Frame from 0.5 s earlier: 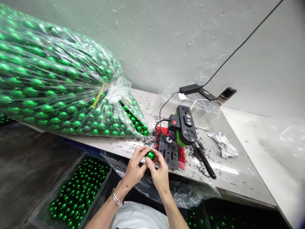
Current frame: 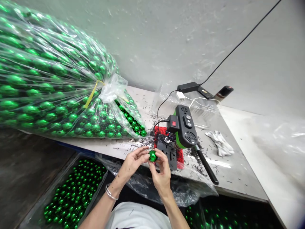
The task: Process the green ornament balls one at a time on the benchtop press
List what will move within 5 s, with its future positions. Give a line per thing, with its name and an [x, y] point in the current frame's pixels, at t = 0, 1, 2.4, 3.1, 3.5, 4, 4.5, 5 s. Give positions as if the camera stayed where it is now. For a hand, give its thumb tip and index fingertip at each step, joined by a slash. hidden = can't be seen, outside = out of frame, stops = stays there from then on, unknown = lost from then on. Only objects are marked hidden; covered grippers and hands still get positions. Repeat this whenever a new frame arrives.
black press lever handle: [208, 168] [208, 168] [210, 171] [191, 175] [189, 176] [211, 173] [204, 176] [204, 176]
green ornament ball: [152, 156] [160, 165] [166, 151] [168, 153] [168, 153] [167, 155] hidden hidden
left hand: [149, 155]/[150, 148] [159, 162]/[161, 161] [166, 153]/[166, 147] [168, 156]/[168, 149] [168, 156]/[167, 149] [168, 163]/[167, 153] [146, 136]/[147, 132] [148, 135]/[148, 132]
right hand: [151, 162]/[154, 154] [165, 173]/[165, 169] [199, 171]/[207, 161] [189, 170]/[181, 171] [189, 170]/[180, 172] [203, 158]/[195, 169] [200, 161]/[192, 171] [199, 161]/[192, 171]

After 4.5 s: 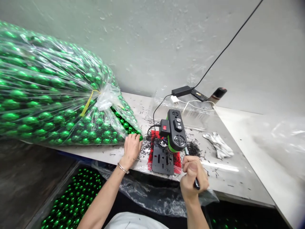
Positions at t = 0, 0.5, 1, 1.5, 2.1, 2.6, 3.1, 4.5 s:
black press lever handle: [194, 178] [194, 178] [193, 179] [191, 181] [178, 179] [195, 178] [192, 178] [190, 182]
green ornament ball: [141, 137] [142, 140] [161, 155] [165, 156] [164, 158] [166, 182] hidden hidden
green ornament ball: hidden hidden hidden hidden hidden hidden [140, 132] [165, 156]
left hand: [142, 141]/[143, 137] [142, 139]/[144, 137] [162, 158]/[162, 151] [165, 159]/[164, 153] [165, 158]/[164, 153] [161, 182]/[164, 169] [140, 134]/[139, 133] [166, 158]/[165, 152]
right hand: [191, 163]/[184, 174] [190, 163]/[184, 174] [190, 164]/[184, 174] [188, 168]/[181, 174] [180, 172]/[174, 175] [192, 163]/[185, 173] [189, 164]/[183, 175] [186, 168]/[180, 175]

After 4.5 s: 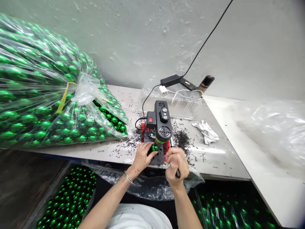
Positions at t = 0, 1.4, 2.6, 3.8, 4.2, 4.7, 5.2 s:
green ornament ball: hidden hidden [128, 131] [128, 131] [130, 131] [134, 136] [142, 142]
left hand: [156, 150]/[155, 144] [123, 129]/[126, 128] [146, 147]/[143, 140] [175, 176]/[174, 179] [132, 135]/[132, 132] [133, 134]/[136, 134] [142, 141]/[142, 139]

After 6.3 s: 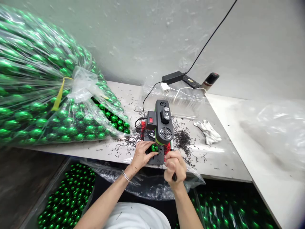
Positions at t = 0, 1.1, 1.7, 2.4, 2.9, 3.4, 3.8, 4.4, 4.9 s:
black press lever handle: [173, 172] [185, 166] [182, 168] [185, 159] [185, 159] [185, 159] [185, 159] [180, 167] [172, 170]
green ornament ball: [155, 148] [152, 175] hidden hidden hidden hidden hidden hidden hidden
green ornament ball: [127, 132] [127, 132] [127, 132] [159, 173] hidden hidden hidden hidden hidden
green ornament ball: hidden hidden hidden [124, 127] [127, 130] [130, 133] [151, 144] [155, 148] [155, 148]
left hand: [157, 151]/[155, 143] [157, 180]/[152, 159] [131, 135]/[130, 129] [156, 176]/[161, 159] [128, 127]/[130, 126] [132, 134]/[131, 128] [153, 146]/[152, 140] [156, 149]/[155, 143] [157, 150]/[155, 144]
right hand: [171, 162]/[165, 166] [181, 150]/[173, 162] [177, 154]/[170, 165] [154, 171]/[158, 160] unknown

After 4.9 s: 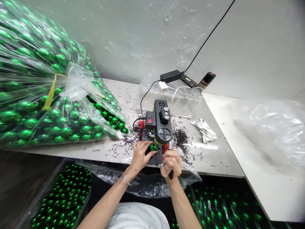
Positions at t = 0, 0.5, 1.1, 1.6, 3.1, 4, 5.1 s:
black press lever handle: [171, 169] [169, 167] [182, 166] [181, 165] [184, 161] stops
green ornament ball: [153, 148] [154, 146] [139, 183] hidden hidden hidden hidden
green ornament ball: [125, 131] [125, 131] [125, 131] [127, 130] [153, 173] [148, 172] [149, 178]
left hand: [155, 150]/[153, 143] [156, 149]/[154, 143] [138, 153]/[140, 145] [131, 134]/[129, 126] [140, 162]/[141, 154] [144, 173]/[147, 165] [144, 174]/[147, 166]
right hand: [169, 161]/[163, 163] [169, 161]/[163, 164] [177, 151]/[170, 162] [170, 152]/[169, 152] [149, 175]/[154, 164] [147, 179]/[154, 162] [148, 182]/[155, 171]

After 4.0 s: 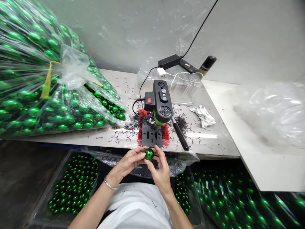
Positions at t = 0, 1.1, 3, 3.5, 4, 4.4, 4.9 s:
green ornament ball: [122, 116] [122, 116] [122, 116] [126, 117] [127, 124] [130, 130] [141, 129]
left hand: [145, 154]/[148, 149] [145, 156]/[147, 150] [108, 113]/[111, 110] [126, 121]/[127, 115] [125, 123]/[130, 120] [128, 128]/[130, 128] [138, 127]/[139, 127]
right hand: [148, 160]/[155, 145] [150, 163]/[155, 152] [162, 158]/[161, 152] unknown

